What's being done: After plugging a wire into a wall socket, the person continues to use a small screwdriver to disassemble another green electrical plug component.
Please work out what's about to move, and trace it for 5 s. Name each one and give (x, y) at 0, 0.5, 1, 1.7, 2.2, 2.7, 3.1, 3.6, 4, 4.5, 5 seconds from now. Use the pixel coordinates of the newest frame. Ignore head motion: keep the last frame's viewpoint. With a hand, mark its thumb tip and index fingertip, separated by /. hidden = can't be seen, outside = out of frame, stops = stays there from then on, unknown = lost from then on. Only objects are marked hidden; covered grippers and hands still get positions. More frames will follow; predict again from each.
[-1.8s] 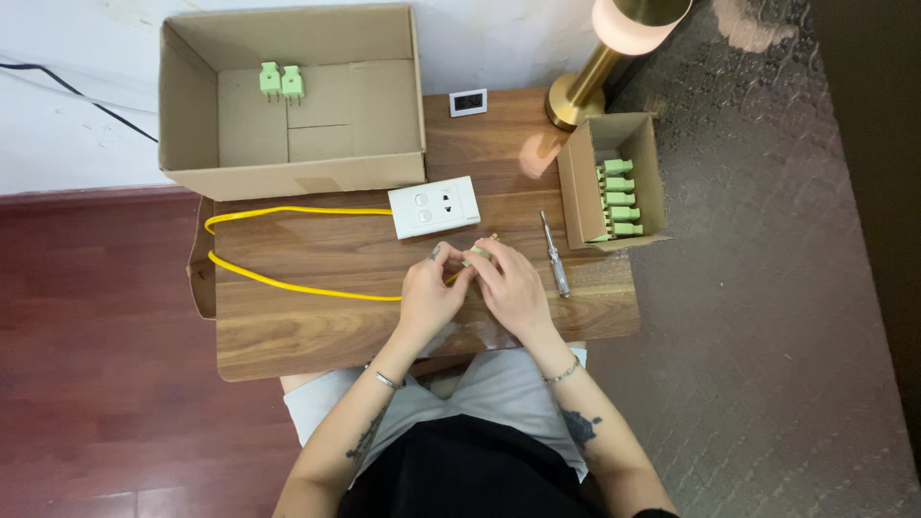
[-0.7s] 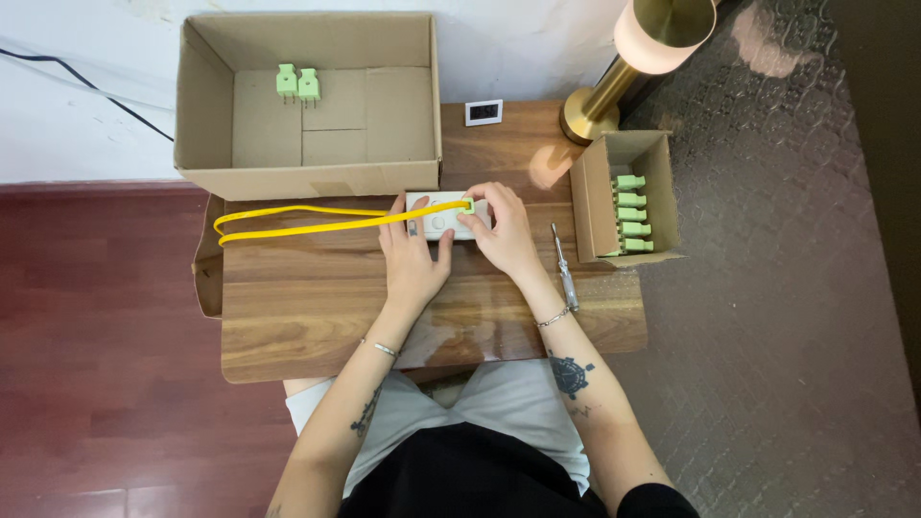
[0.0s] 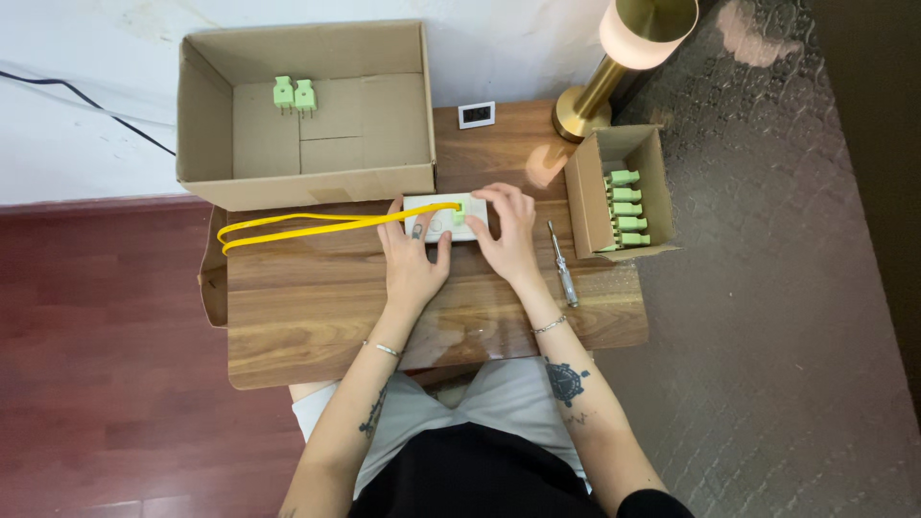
left hand: (447, 233)/(435, 211) (447, 233)/(430, 205) (444, 231)/(432, 207) (435, 226)/(427, 211) (429, 218)/(412, 209) (441, 225)/(421, 204) (450, 232)/(432, 207) stops
right hand: (464, 215)/(473, 195) (485, 216)/(482, 201) stops

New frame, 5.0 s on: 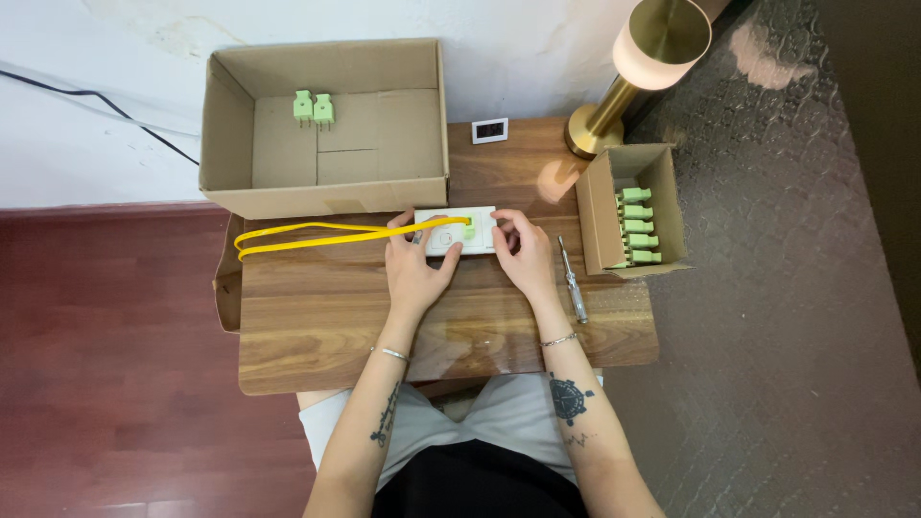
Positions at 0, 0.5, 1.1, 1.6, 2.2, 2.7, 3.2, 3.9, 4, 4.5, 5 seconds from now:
left hand: (460, 246)/(443, 217) (461, 245)/(444, 218) (459, 243)/(443, 219) (458, 243)/(443, 218) (457, 244)/(443, 219) (456, 242)/(446, 219) (455, 241)/(447, 224) (445, 231)/(422, 208) (445, 231)/(422, 206) (454, 233)/(427, 209) (470, 244)/(432, 208)

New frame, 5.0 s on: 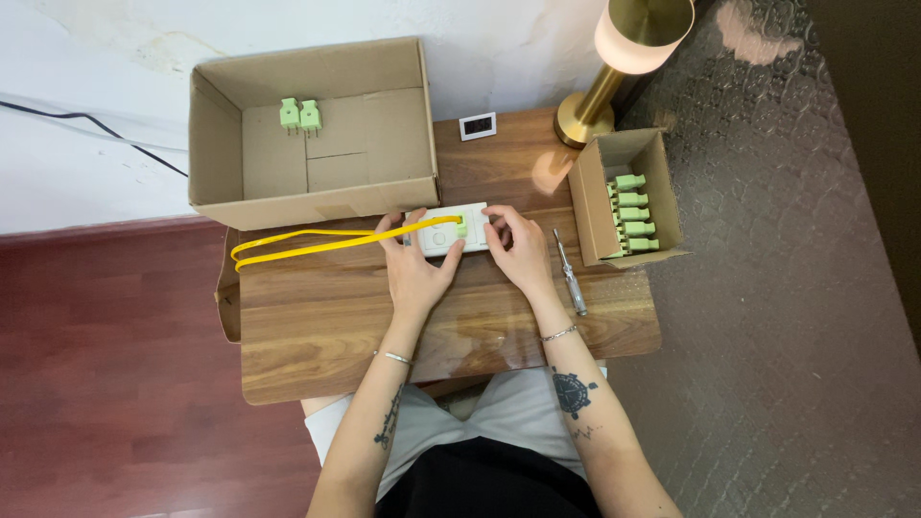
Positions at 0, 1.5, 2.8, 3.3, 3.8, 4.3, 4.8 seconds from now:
yellow cable: (281, 253) (281, 253) (275, 272) stops
green plug body with prongs: (460, 226) (461, 223) (476, 252) (498, 286) stops
green plug cover: (462, 226) (462, 223) (477, 251) (498, 285) stops
left hand: (463, 242)/(422, 208) (457, 244)/(437, 210) (461, 262)/(451, 255) (498, 312)/(489, 307) (501, 297)/(500, 276) stops
right hand: (486, 228)/(483, 213) (450, 231)/(451, 201) (463, 259)/(462, 244) (490, 292)/(491, 281) (511, 293)/(497, 289) (561, 293)/(583, 289) (558, 286)/(568, 282)

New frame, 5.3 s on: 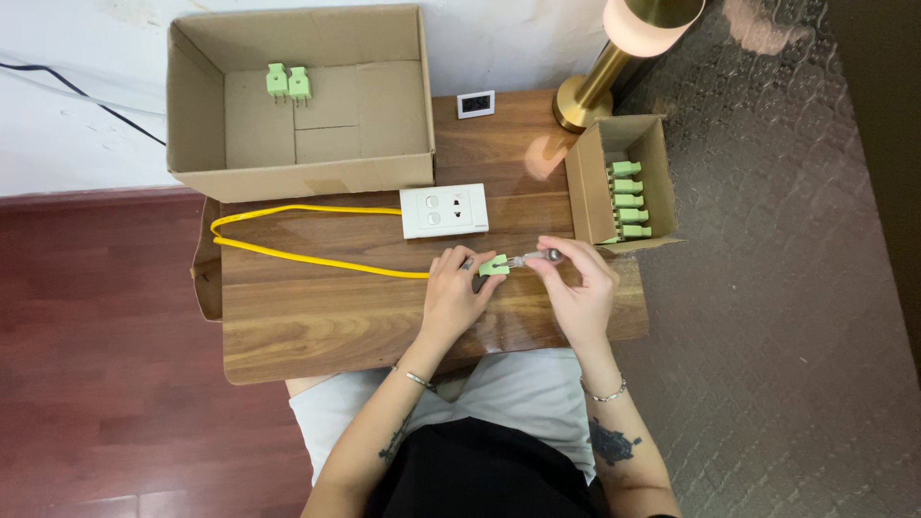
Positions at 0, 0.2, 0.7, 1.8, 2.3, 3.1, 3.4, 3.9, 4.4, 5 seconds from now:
small clear-handled screwdriver: (530, 259) (525, 254) (515, 250) (520, 254) (515, 251) (509, 254) stops
right hand: (522, 258)/(536, 240) (515, 251)/(526, 233) (504, 251)/(508, 229) (509, 253)/(525, 247) (520, 243)/(508, 243) (508, 253)/(502, 233) (493, 268)/(505, 238) (514, 251)/(501, 237) (501, 258)/(504, 242) (495, 263)/(505, 250)

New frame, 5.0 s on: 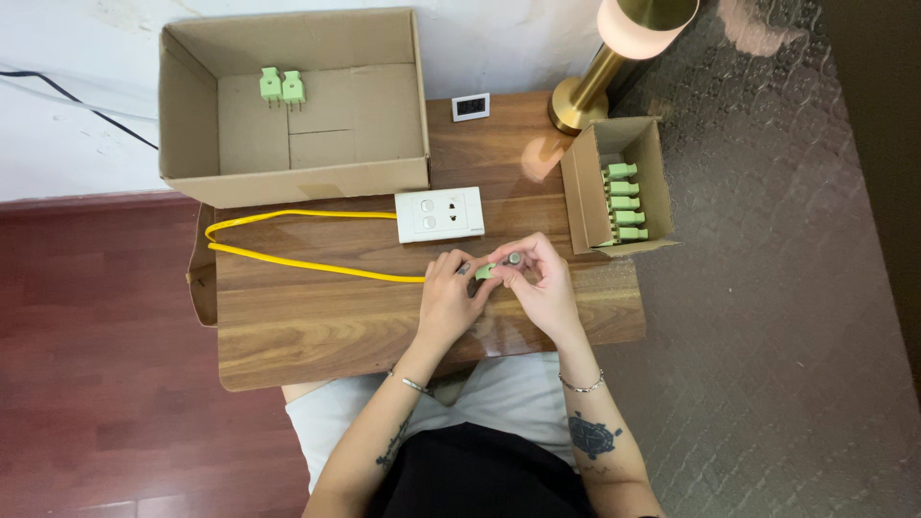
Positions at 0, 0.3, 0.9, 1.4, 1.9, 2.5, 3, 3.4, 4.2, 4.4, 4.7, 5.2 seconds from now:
small clear-handled screwdriver: (507, 262) (507, 258) (508, 261) (509, 257) (510, 261) (505, 257) (506, 260) (508, 261) (511, 256) (527, 259) (549, 253) (560, 256)
right hand: (492, 267)/(502, 253) (506, 259)/(496, 242) (492, 264)/(501, 251) (499, 258)/(505, 243) (488, 266)/(503, 249) (509, 259)/(500, 233) (505, 261)/(498, 251) (493, 274)/(504, 244) (518, 256)/(506, 236) (530, 260)/(522, 248) (549, 272)/(555, 269) (558, 280)/(568, 275)

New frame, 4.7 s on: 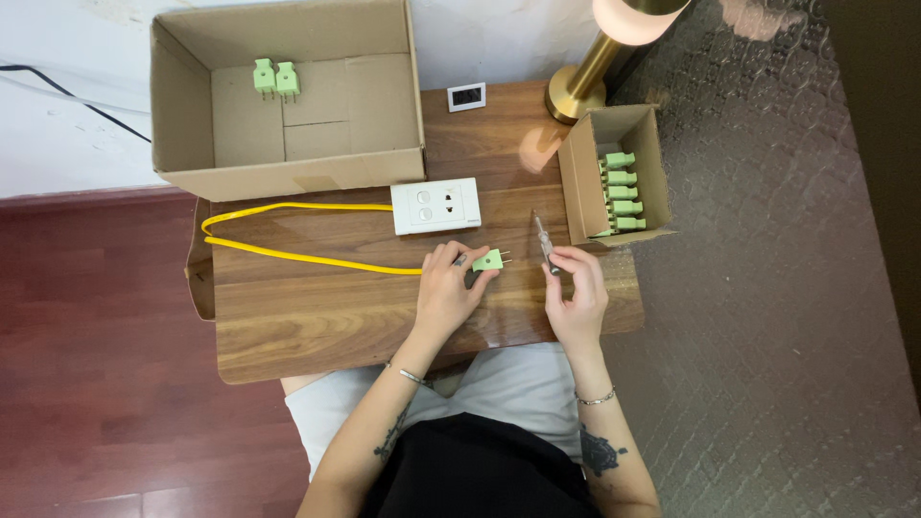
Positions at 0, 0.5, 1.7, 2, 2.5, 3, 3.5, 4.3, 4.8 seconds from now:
green plug cover: (489, 260) (490, 261) (490, 273) (487, 272) (486, 272) (497, 252) (494, 242) stops
left hand: (496, 275)/(487, 251) (493, 275)/(486, 251) (488, 285)/(489, 260) (470, 286)/(468, 259) (458, 278)/(456, 277) stops
right hand: (546, 262)/(551, 259) (555, 270)/(565, 265) (488, 282)/(490, 265) (492, 279)/(490, 267) (487, 285)/(490, 260) (498, 264)/(504, 242) (504, 251)/(500, 232) stops

